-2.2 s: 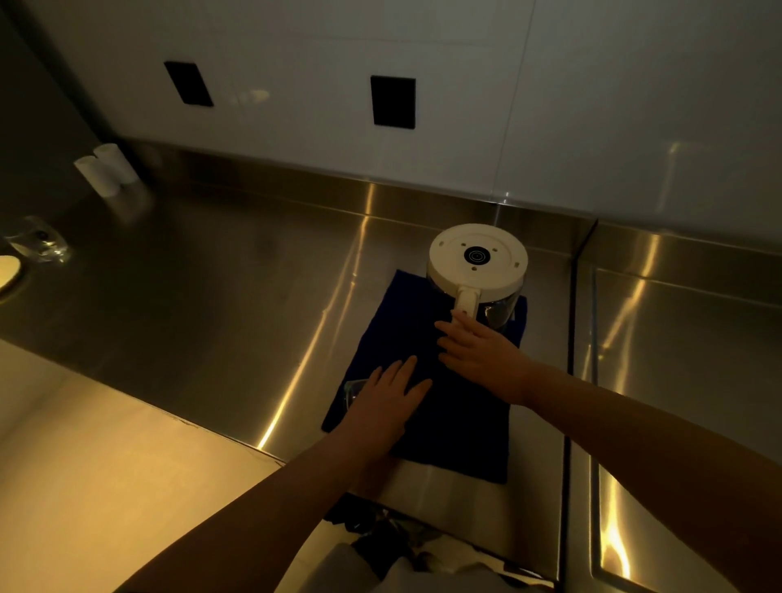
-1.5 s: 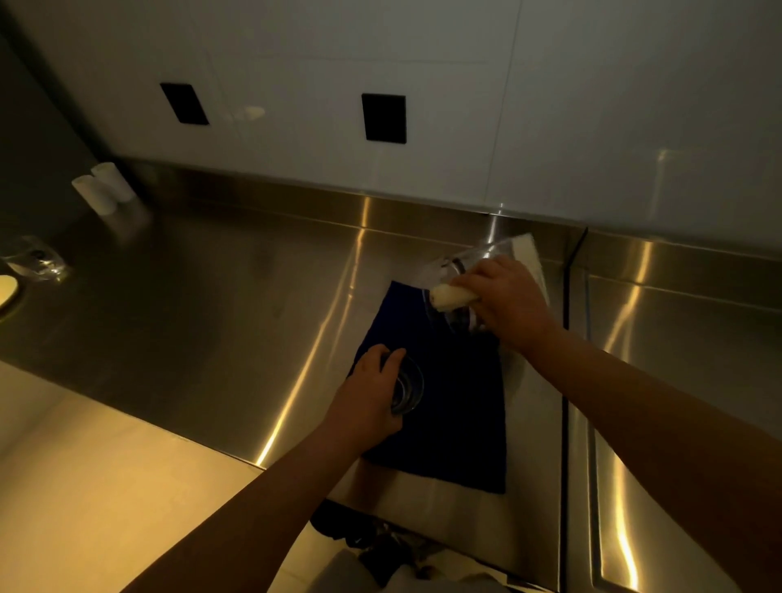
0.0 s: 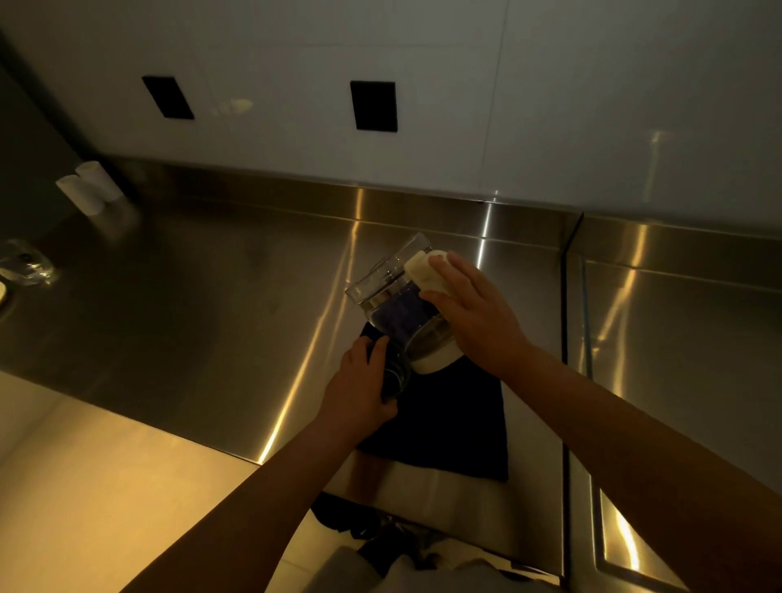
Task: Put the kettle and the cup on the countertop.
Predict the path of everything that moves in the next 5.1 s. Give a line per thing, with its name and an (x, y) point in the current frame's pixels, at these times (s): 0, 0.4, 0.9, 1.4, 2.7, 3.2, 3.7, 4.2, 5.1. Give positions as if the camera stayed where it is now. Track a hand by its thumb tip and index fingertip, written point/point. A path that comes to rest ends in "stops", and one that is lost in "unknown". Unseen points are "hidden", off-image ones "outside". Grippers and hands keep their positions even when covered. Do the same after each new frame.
glass kettle with cream handle and base: (406, 306) (416, 311) (442, 329) (432, 325) (78, 322) (58, 270) (66, 260) (111, 270) (124, 263)
clear glass cup: (391, 370) (389, 368) (388, 373) (365, 370) (11, 364) (2, 314) (20, 306) (54, 305) (80, 314)
round cream kettle lid: (2, 293) (2, 293) (2, 293) (2, 293) (2, 293) (2, 293) (2, 293) (2, 293) outside
left hand: (398, 396)/(385, 329) (400, 393)/(383, 326) (400, 395)/(382, 329) (377, 392)/(358, 331) (2, 375)/outside outside outside (5, 314)/(17, 265) outside
right hand: (434, 310)/(425, 284) (430, 310)/(434, 283) (458, 367)/(463, 346) (444, 342)/(444, 344) (38, 313)/(33, 320) (19, 261)/(14, 275) (5, 262)/(15, 275) (49, 298)/(38, 300) outside

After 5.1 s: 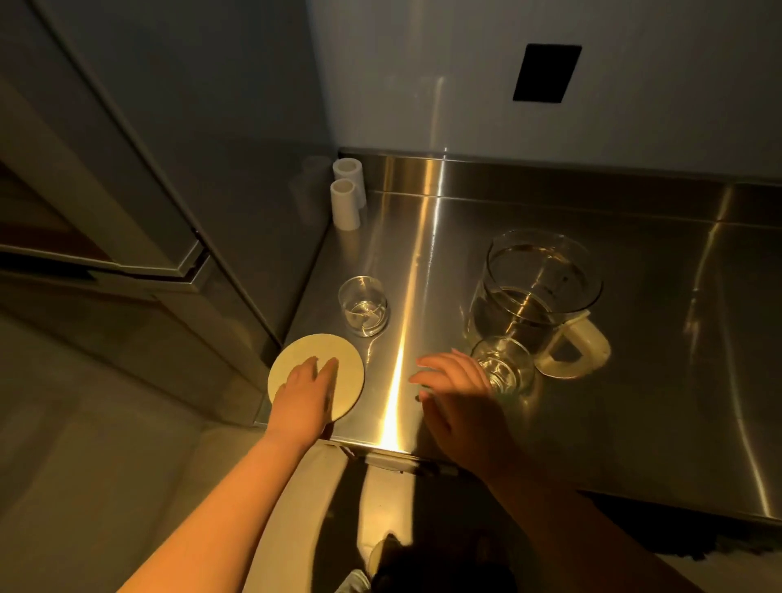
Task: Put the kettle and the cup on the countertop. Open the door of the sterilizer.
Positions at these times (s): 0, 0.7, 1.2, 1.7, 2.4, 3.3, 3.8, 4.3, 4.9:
round cream kettle lid: (316, 378) (413, 380) stops
sterilizer lower door with glass panel: (122, 342) (122, 342) (122, 342) (122, 342) (122, 342) (129, 365) (115, 404) (162, 428) (185, 546)
left hand: (327, 397)/(332, 352) (417, 395)/(441, 362) (317, 391)/(325, 347) outside outside outside outside outside outside
right hand: (421, 381)/(412, 378) (465, 403)/(463, 387) (375, 389)/(364, 371) (76, 384)/(69, 352) (44, 310)/(33, 269) (8, 306)/(25, 265) outside outside outside

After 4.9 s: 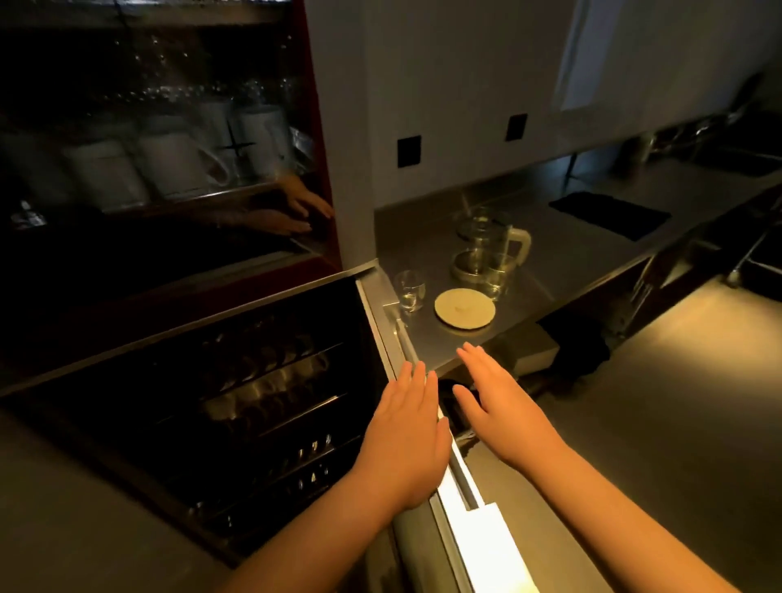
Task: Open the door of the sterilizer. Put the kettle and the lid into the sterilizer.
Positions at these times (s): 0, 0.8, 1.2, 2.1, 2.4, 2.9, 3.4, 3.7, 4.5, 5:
glass kettle with cream handle and base: (481, 248) (481, 248) (481, 248) (481, 248) (481, 248) (481, 248) (477, 249) (481, 248) (492, 235) (498, 230)
sterilizer lower door with glass panel: (434, 489) (432, 399) stops
left hand: (445, 407)/(435, 358) (494, 363)/(504, 326) (460, 322)/(477, 298) (482, 281)/(494, 262) (475, 288)/(486, 274) (465, 304)/(474, 292) (473, 337)/(468, 322) (473, 341)/(468, 323) (473, 337)/(471, 320) (476, 339)/(474, 308)
right hand: (449, 379)/(453, 337) (474, 401)/(495, 348) (458, 327)/(490, 288) (512, 277)/(536, 248) (520, 249)/(542, 222) (510, 240)/(523, 220) (509, 237)/(512, 222) (512, 238)/(514, 226) (501, 242)/(504, 228) (512, 224)/(517, 210)

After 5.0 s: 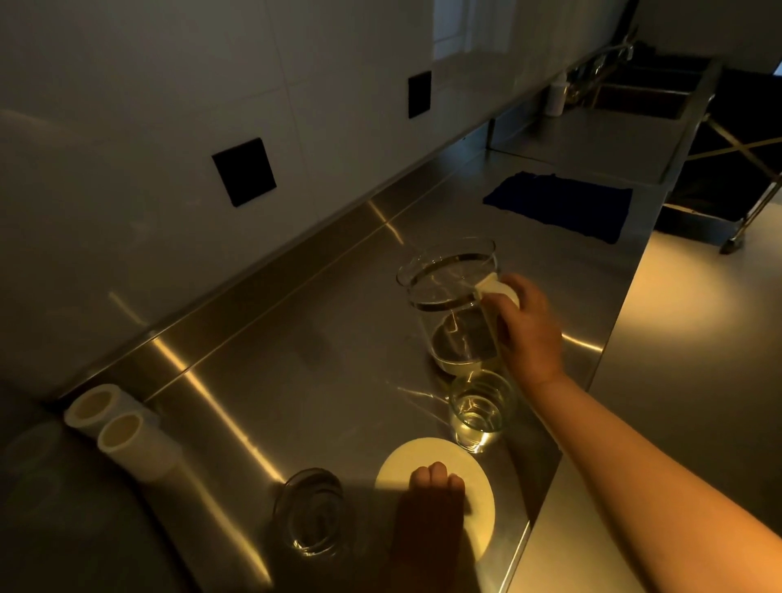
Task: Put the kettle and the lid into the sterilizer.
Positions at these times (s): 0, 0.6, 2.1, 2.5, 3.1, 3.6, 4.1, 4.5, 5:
glass kettle with cream handle and base: (455, 308) (485, 306) hidden hidden hidden hidden hidden hidden hidden
round cream kettle lid: (435, 499) (435, 497) outside hidden hidden hidden hidden hidden outside
left hand: (472, 558)/(453, 490) (486, 581)/(456, 529) outside unknown
right hand: (487, 309)/(490, 279) (515, 297)/(509, 296) unknown

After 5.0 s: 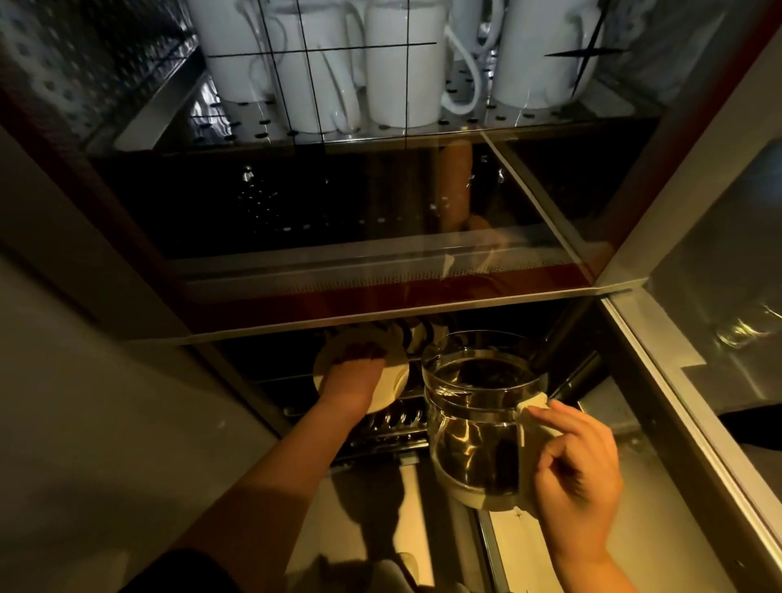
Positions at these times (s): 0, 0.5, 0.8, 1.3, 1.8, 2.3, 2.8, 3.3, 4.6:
glass kettle with cream handle and base: (484, 419) (466, 417) (461, 418) (449, 427) (450, 437) (465, 464) (467, 508) (479, 544) outside
round cream kettle lid: (362, 368) (359, 362) (354, 352) (352, 336) stops
left hand: (379, 377)/(382, 353) (394, 389)/(384, 367) (377, 379)/(381, 354) (370, 420)/(359, 375) (370, 407)/(360, 362) (500, 555)/(508, 490) outside/(517, 554) outside/(516, 577) outside/(485, 573)
right hand: (539, 436)/(530, 448) (525, 431)/(515, 443) (522, 434)/(511, 447) (508, 442)/(498, 458) (511, 454)/(500, 468) (518, 490)/(523, 517) (536, 536)/outside (555, 559)/outside outside/(489, 589)

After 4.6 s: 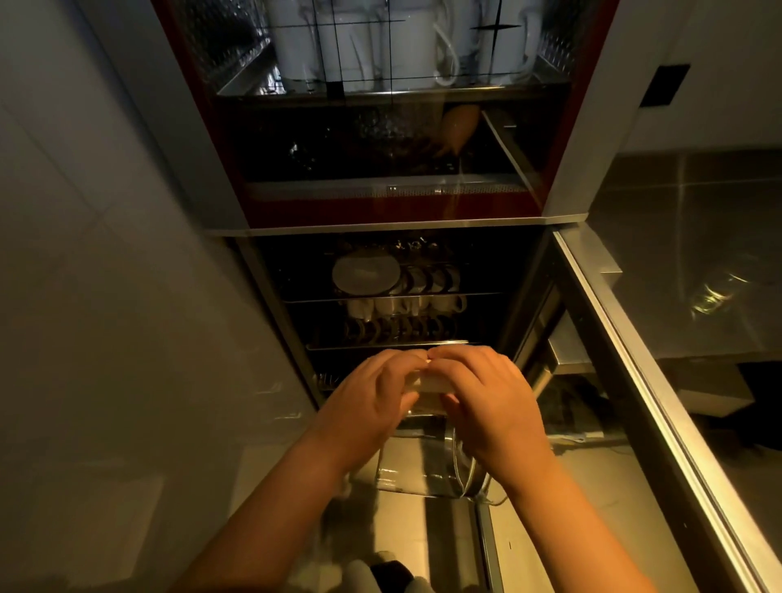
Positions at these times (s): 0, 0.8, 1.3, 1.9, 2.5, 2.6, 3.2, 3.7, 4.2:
glass kettle with cream handle and base: (434, 446) (414, 404) (402, 388) (397, 371) (438, 301) (444, 296) (454, 274) (456, 266) (449, 260)
left hand: (418, 393)/(424, 355) (406, 342)/(416, 300) (412, 328)/(435, 291) (417, 318)/(442, 268) (435, 353)/(446, 299) (442, 354)/(450, 296) (448, 335)/(464, 281) (453, 327)/(464, 273) (450, 319)/(458, 280)
right hand: (436, 401)/(423, 358) (433, 374)/(442, 320) (418, 380)/(423, 301) (424, 389)/(418, 308) (465, 337)/(468, 306) (472, 331)/(473, 300) (480, 298)/(479, 285) (481, 285)/(479, 277) (455, 288)/(457, 265)

